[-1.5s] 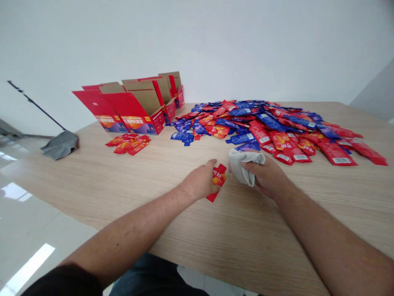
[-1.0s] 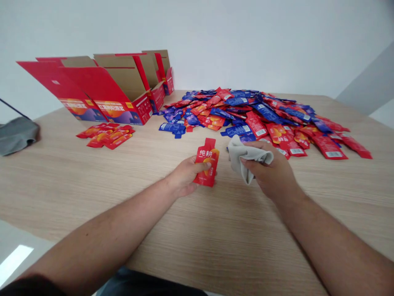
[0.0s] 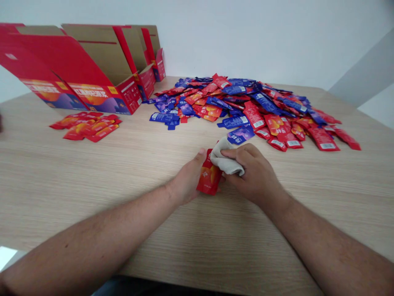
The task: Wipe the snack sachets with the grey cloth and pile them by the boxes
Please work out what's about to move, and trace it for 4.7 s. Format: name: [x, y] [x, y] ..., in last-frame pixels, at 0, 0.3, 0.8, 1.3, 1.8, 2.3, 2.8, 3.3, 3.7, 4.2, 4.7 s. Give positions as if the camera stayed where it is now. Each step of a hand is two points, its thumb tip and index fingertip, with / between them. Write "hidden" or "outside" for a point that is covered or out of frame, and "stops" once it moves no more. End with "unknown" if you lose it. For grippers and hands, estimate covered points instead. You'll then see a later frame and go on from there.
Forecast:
grey cloth: [225, 158] [226, 156] [218, 166] [224, 157] [221, 160] [222, 163] [225, 157] [220, 167] [223, 159] [221, 165] [226, 159]

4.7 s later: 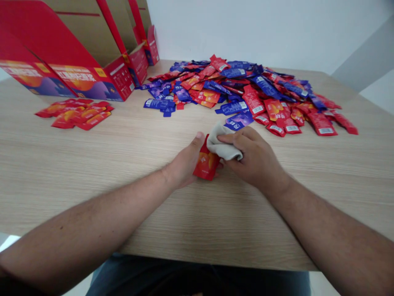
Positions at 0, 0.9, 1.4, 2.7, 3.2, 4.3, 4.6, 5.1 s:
red snack sachet: [208, 159] [205, 147] [201, 152] [198, 146] [197, 145] [202, 153] [202, 154] [204, 159]
grey cloth: [223, 144] [211, 162] [212, 158] [214, 163] [219, 152] [215, 154] [214, 156] [217, 153]
left hand: [202, 130]/[224, 144] [197, 124]/[223, 140] [196, 128]/[225, 136] [195, 131]/[210, 132] [194, 130]/[211, 128] [200, 132]/[226, 139] stops
right hand: [221, 158]/[213, 143] [212, 173]/[202, 159] [212, 171]/[203, 156] [217, 170]/[207, 157] [219, 166]/[210, 153] [216, 169]/[207, 154] [216, 168]/[207, 154] [219, 163]/[211, 148]

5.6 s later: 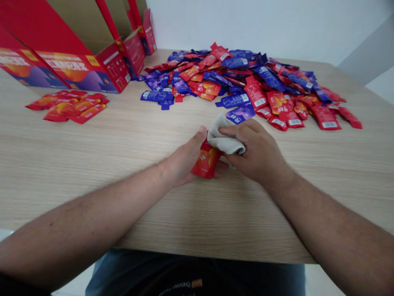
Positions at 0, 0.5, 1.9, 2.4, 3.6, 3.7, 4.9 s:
red snack sachet: [208, 157] [206, 162] [207, 155] [202, 144] [201, 152] [203, 144] [196, 142]
grey cloth: [223, 136] [218, 146] [220, 141] [210, 160] [214, 154] [211, 163] [219, 154]
left hand: [203, 129]/[231, 142] [203, 125]/[228, 143] [205, 130]/[221, 132] [199, 129]/[213, 136] [199, 129]/[222, 135] [200, 128]/[221, 136] [188, 121]/[209, 126]
right hand: [221, 153]/[213, 138] [221, 154]/[213, 138] [221, 154]/[212, 140] [212, 173]/[200, 157] [214, 171]/[202, 156] [213, 174]/[201, 160] [221, 166]/[210, 153]

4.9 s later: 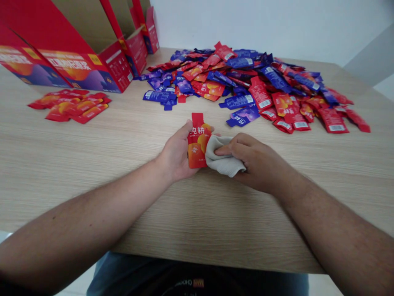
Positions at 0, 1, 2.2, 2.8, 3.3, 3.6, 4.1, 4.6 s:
red snack sachet: [199, 144] [206, 155] [208, 163] [210, 166] [208, 167] [205, 167] [202, 148] [197, 151]
grey cloth: [223, 156] [223, 148] [223, 147] [227, 143] [225, 147] [219, 155] [207, 176] [218, 160]
left hand: [191, 122]/[213, 128] [205, 132]/[228, 136] [205, 131]/[232, 139] [208, 133]/[235, 144] [208, 133]/[230, 146] [206, 130]/[228, 141] [196, 122]/[216, 134] [192, 122]/[213, 130]
right hand: [224, 169]/[214, 155] [221, 165]/[213, 149] [225, 162]/[215, 145] [224, 160]/[216, 144] [225, 161]/[217, 144] [217, 172]/[209, 154] [213, 188]/[199, 175] [220, 176]/[208, 162]

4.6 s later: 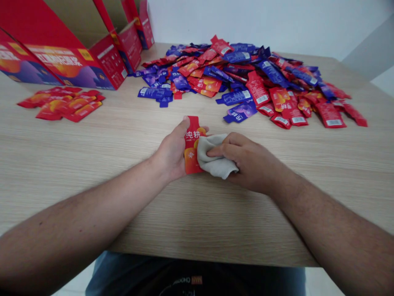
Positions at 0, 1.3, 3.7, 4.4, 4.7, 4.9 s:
red snack sachet: [194, 148] [201, 162] [197, 157] [189, 140] [202, 131] [203, 135]
grey cloth: [215, 157] [218, 147] [208, 167] [211, 160] [215, 153] [229, 136]
left hand: [187, 119]/[210, 127] [204, 130]/[225, 140] [198, 123]/[218, 137] [171, 115]/[201, 121] [195, 125]/[215, 128] [202, 126]/[221, 131]
right hand: [217, 173]/[205, 159] [217, 161]/[210, 145] [208, 178]/[199, 162] [211, 172]/[202, 158] [214, 166]/[207, 151] [226, 148]/[221, 134]

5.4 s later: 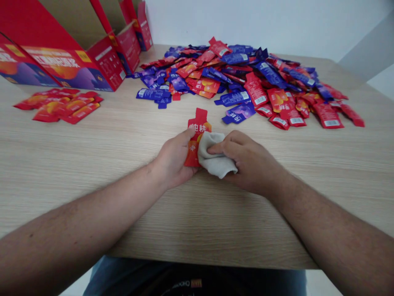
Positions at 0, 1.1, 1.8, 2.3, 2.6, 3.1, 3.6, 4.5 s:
red snack sachet: [196, 141] [206, 161] [206, 158] [204, 151] [203, 150] [202, 154] [199, 146] [199, 147]
grey cloth: [215, 155] [221, 142] [223, 138] [212, 168] [212, 168] [218, 150] [212, 168] [215, 160]
left hand: [197, 129]/[215, 130] [202, 131]/[227, 143] [201, 128]/[228, 142] [199, 126]/[229, 142] [198, 124]/[229, 143] [197, 123]/[227, 136] [194, 123]/[219, 128] [194, 123]/[218, 127]
right hand: [215, 168]/[207, 153] [222, 156]/[214, 140] [221, 157]/[213, 140] [214, 179]/[200, 164] [214, 180]/[201, 164] [216, 169]/[206, 151] [218, 178]/[204, 164] [217, 169]/[207, 157]

